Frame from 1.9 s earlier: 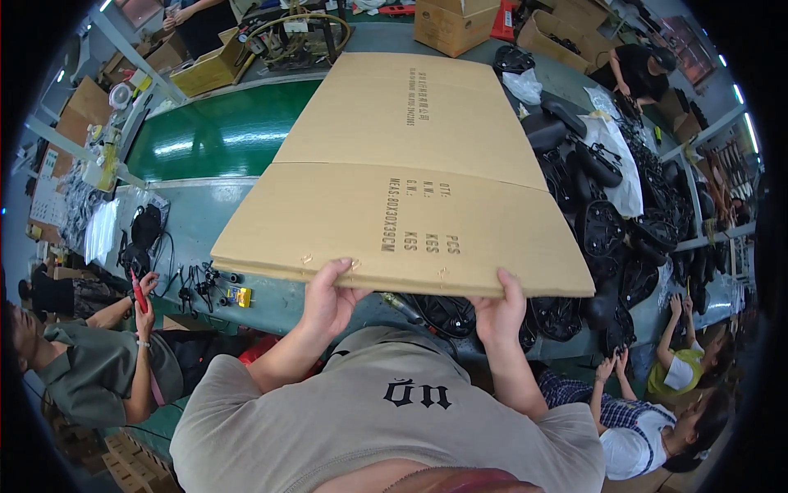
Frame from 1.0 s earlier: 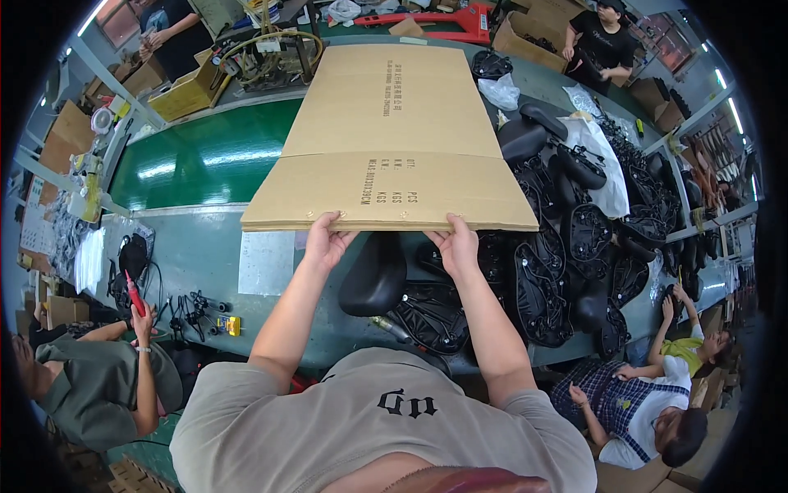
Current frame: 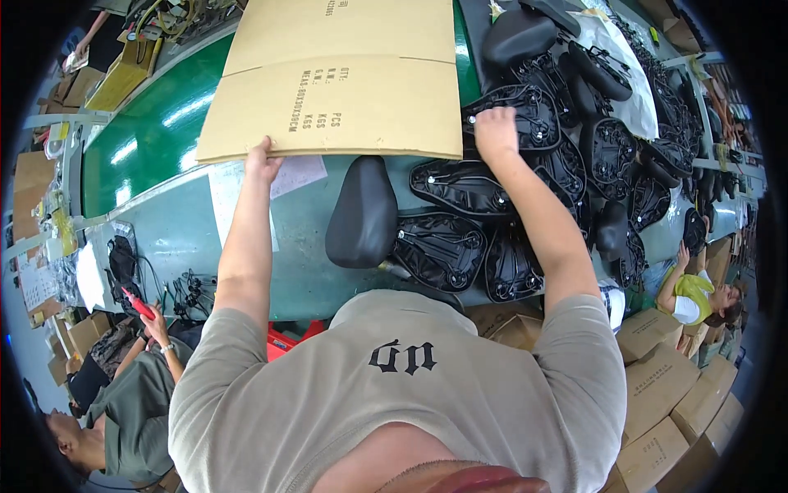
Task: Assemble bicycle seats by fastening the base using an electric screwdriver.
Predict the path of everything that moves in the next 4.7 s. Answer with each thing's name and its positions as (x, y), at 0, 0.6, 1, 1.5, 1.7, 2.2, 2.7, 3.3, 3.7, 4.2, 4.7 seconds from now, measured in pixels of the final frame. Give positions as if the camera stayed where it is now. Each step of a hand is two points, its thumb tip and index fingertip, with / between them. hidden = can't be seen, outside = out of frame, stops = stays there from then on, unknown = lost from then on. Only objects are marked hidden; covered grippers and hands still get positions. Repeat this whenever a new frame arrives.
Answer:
flattened cardboard box: (339, 62) (362, 73) (356, 83) (335, 44) stops
black bicycle seat, padded side up: (362, 216) (362, 216) (362, 216) (365, 238) (360, 242) (296, 109) (329, 79) stops
upturned black bicycle seat: (517, 120) (539, 84) (506, 110) stops
upturned black bicycle seat: (464, 187) (464, 187) (460, 174) (440, 164) (406, 104) (398, 84) stops
upturned black bicycle seat: (440, 250) (440, 250) (440, 250) (440, 250) (440, 250) (440, 250) (433, 248) (464, 133) (456, 85) stops
upturned black bicycle seat: (564, 191) (564, 191) (564, 191) (564, 191) (564, 191) (564, 191) (564, 191) (564, 191) (564, 191) (538, 230) (529, 138)
left hand: (264, 136)/(266, 133) (313, 143)/(316, 144) (338, 147)/(340, 169) (371, 197)/(359, 190) (358, 195)/(362, 195) (259, 108)/(274, 111) (379, 177)/(366, 171) (366, 271)/(372, 252) (363, 265)/(367, 257) (359, 263)/(365, 254) (355, 265)/(358, 254)
right hand: (483, 130)/(485, 123) (538, 116)/(539, 86) (443, 169)/(448, 141) (437, 198)/(428, 158) (402, 138)/(383, 109) (410, 177)/(409, 149) (446, 270)/(456, 232) (477, 135)/(488, 140) (461, 168)/(473, 151) (523, 249)/(547, 234) (529, 194)/(549, 174)

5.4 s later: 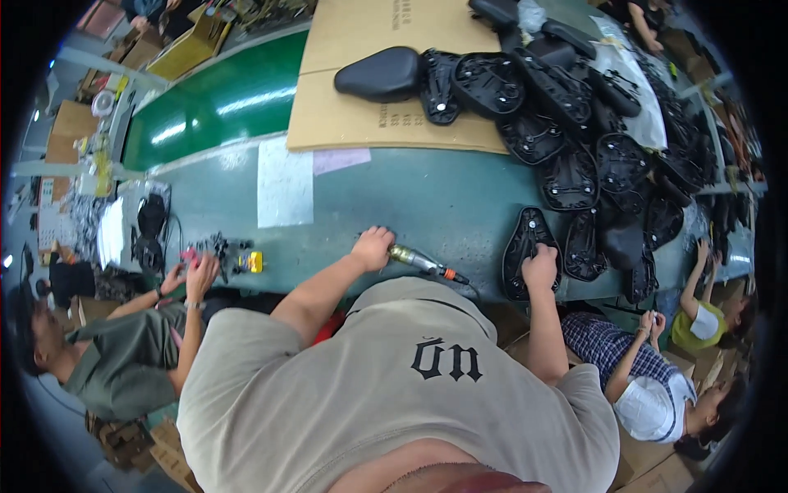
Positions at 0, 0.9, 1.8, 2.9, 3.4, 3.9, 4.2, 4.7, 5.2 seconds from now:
upturned black bicycle seat: (531, 254) (476, 197) (488, 176) stops
gray power screwdriver with orange collar: (419, 260) (419, 260) hidden (409, 246) (434, 271) (420, 269) (432, 274) (445, 258) (484, 265)
left hand: (383, 252)/(388, 244) (341, 186)/(309, 161) unknown
right hand: (525, 259)/(535, 245) (488, 236)/(492, 224) (416, 265)/(412, 250) (436, 256)/(435, 245) (457, 302)/(457, 290) (445, 301)/(445, 290) (452, 302)/(452, 292) (441, 305)/(441, 288) (465, 283)/(467, 263)

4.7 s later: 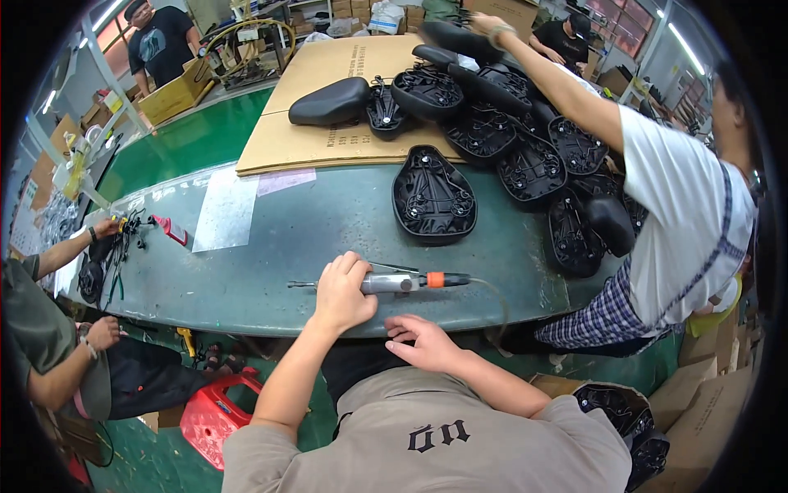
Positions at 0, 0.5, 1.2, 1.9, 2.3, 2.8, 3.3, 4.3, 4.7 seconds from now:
upturned black bicycle seat: (433, 196) (433, 196) (433, 196) (429, 196) (410, 258) (414, 271) (412, 264) (369, 256) (369, 255)
gray power screwdriver with orange collar: (388, 282) (438, 265) (478, 250) (512, 238) (548, 187) (426, 149) (419, 145) (480, 164) (459, 164)
left hand: (364, 291)/(366, 274) (421, 295)/(420, 268) (522, 161)/(492, 196) (416, 184)/(397, 181) (403, 266)/(387, 271) (405, 287)/(393, 291) (397, 280)/(391, 261) (363, 251)/(374, 236) (367, 252)/(378, 233)
right hand: (389, 346)/(386, 323) (410, 278)/(409, 245) (413, 276)/(406, 259) (476, 238)/(483, 221) (489, 181)/(495, 164) (384, 160)/(385, 152) (381, 158)/(383, 155) (422, 172)/(427, 147) (413, 179)/(415, 167)

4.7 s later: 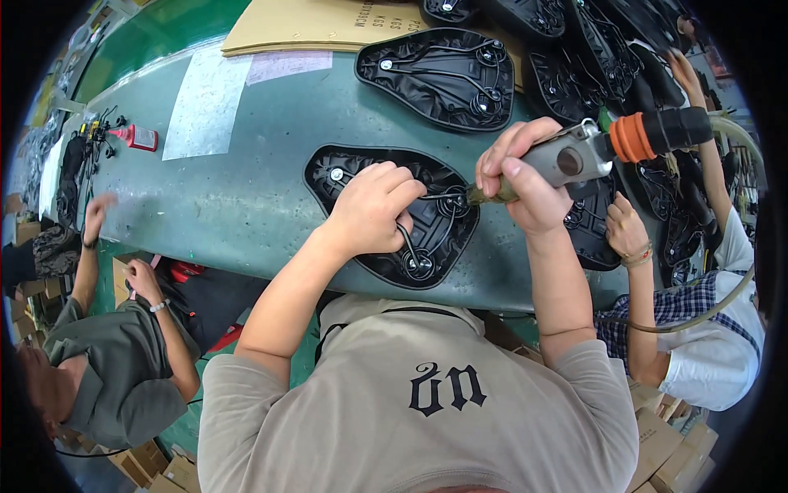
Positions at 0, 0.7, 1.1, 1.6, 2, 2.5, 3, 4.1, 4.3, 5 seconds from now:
upturned black bicycle seat: (398, 213) (390, 202) (390, 202) (210, 153) (132, 170) stops
upturned black bicycle seat: (440, 78) (440, 78) (440, 78) (440, 78) (440, 70) (458, 245) (457, 242) (459, 244) (459, 242) (454, 251)
gray power screwdriver with orange collar: (566, 158) (572, 260) (547, 261) (594, 254) (564, 241) (636, 200) (580, 133) (566, 122) (558, 113) (561, 122)
left hand: (395, 210)/(418, 193) (390, 205)/(390, 174) (393, 205)/(395, 172) (211, 135)/(176, 139) (431, 98)/(412, 110) (412, 221)/(410, 198) (409, 220)/(410, 202) (416, 219)/(395, 217) (417, 215)/(397, 214) (423, 212)/(408, 211)
right hand: (504, 164)/(513, 146) (495, 241)/(519, 207) (470, 245)/(485, 232) (551, 242)/(570, 220) (517, 228)/(538, 207) (584, 181)/(600, 156) (521, 127)/(529, 114) (518, 122)/(526, 101) (510, 117)/(517, 104) (516, 128)/(520, 115)

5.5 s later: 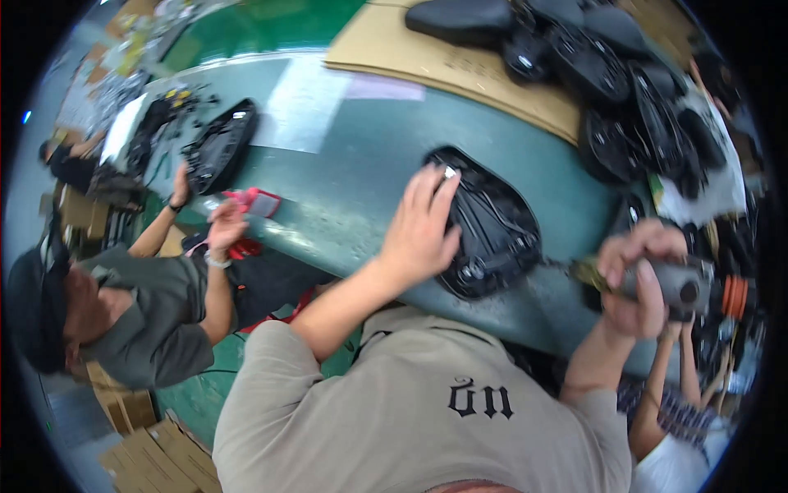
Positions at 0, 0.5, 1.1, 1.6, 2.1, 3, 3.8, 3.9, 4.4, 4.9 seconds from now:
upturned black bicycle seat: (480, 226) (482, 229) (477, 230) (471, 218) (463, 217) (284, 79) stops
upturned black bicycle seat: (622, 222) (622, 222) (622, 222) (622, 222) (622, 222) (622, 222) (622, 222) (622, 222) (635, 259) (525, 270)
gray power screwdriver with orange collar: (671, 287) (643, 258) (635, 266) (622, 283) (597, 267) (635, 307) (625, 309) (620, 316) (617, 335) (660, 251)
left hand: (450, 228)/(452, 176) (474, 215)/(489, 210) (474, 219)/(489, 212) (469, 223)/(467, 196) (477, 222)/(474, 196) (336, 93)/(318, 83) (513, 305)/(519, 301) (524, 255)/(525, 252) (594, 233)/(579, 230) (488, 226)/(468, 223)
right hand: (640, 271)/(652, 237) (590, 235)/(613, 213) (593, 252)/(609, 224) (572, 263)/(591, 235) (537, 247)/(556, 238) (600, 292)/(615, 270) (593, 284)/(615, 271) (591, 296)/(611, 283) (585, 321)/(604, 307) (619, 228)/(633, 208)

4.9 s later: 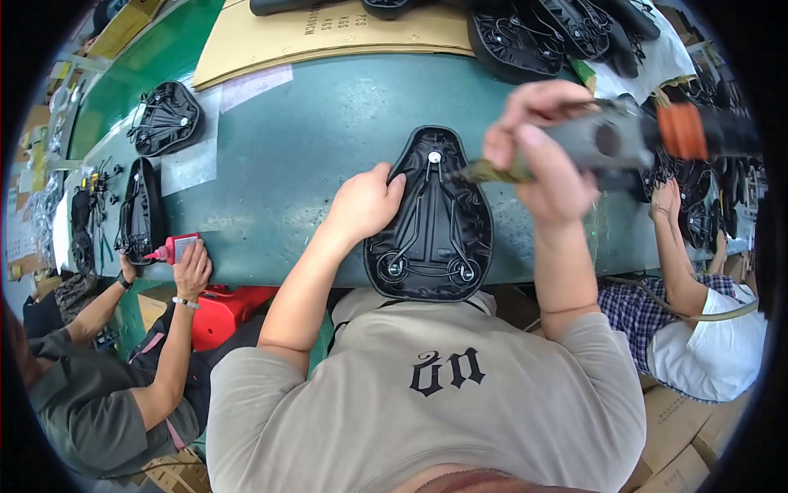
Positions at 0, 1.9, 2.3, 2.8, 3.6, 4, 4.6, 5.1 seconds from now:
upturned black bicycle seat: (428, 218) (379, 221) (390, 219) (381, 211) (383, 210) (359, 175) (352, 179) (258, 135)
gray power screwdriver with orange collar: (597, 142) (595, 155) (549, 178) (614, 172) (599, 164) (546, 193) (487, 178) (628, 166)
left hand: (402, 177)/(384, 181) (45, 176)/(48, 183) (402, 234)/(427, 215) (377, 207)/(395, 181) (387, 209)/(400, 182) (357, 177)/(352, 143) (364, 174)/(357, 139) (247, 138)/(239, 109)
right hand: (528, 130)/(539, 99) (551, 145)/(554, 115) (503, 180)/(512, 154) (526, 159)/(545, 112) (515, 162)/(510, 99) (467, 194)/(466, 133) (413, 184)/(419, 172) (592, 165)/(592, 134)

